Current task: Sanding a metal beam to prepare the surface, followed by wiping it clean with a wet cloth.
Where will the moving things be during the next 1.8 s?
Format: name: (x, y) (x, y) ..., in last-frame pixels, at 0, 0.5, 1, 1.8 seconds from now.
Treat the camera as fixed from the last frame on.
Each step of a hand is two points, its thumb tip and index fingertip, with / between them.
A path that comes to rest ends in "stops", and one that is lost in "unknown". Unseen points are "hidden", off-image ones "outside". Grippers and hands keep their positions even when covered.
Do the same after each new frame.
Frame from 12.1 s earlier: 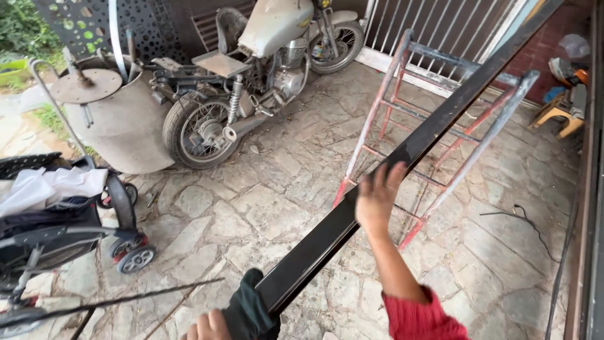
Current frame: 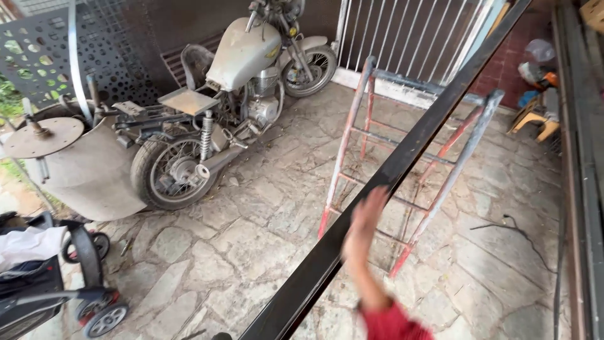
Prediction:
dark sandpaper sheet: (370, 196) (376, 188) (355, 235) (328, 269)
right hand: (360, 206)/(378, 188) (364, 190)/(368, 178) (297, 232)/(331, 199) (282, 273)/(296, 251)

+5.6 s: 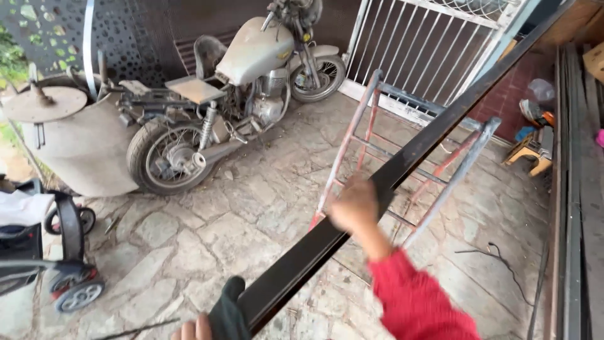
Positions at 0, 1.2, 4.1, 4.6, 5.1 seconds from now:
long black metal beam: (411, 159) (386, 179) hidden hidden (406, 160)
dark sandpaper sheet: (376, 195) (258, 284) (396, 162) (391, 179) (338, 238)
dark green cloth: (227, 312) (229, 320) hidden hidden (240, 306)
left hand: (202, 322)/(204, 316) (215, 338)/(204, 326) unknown
right hand: (329, 194)/(346, 195) (247, 290)/(281, 255) (383, 156)/(405, 155) (345, 189)/(379, 169) (268, 247)/(301, 213)

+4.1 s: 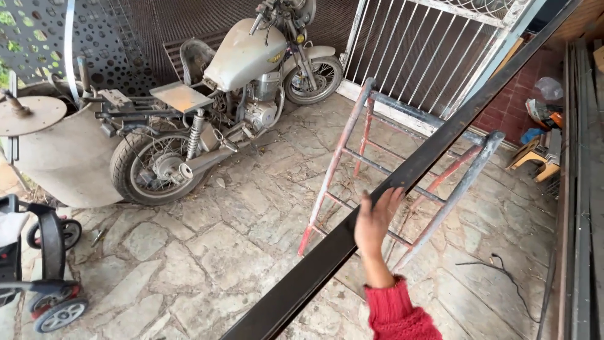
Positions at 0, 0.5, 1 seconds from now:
dark sandpaper sheet: (379, 196) (373, 221) (297, 315)
right hand: (363, 191)/(391, 186) (319, 231)/(358, 208) (208, 331)/(256, 276)

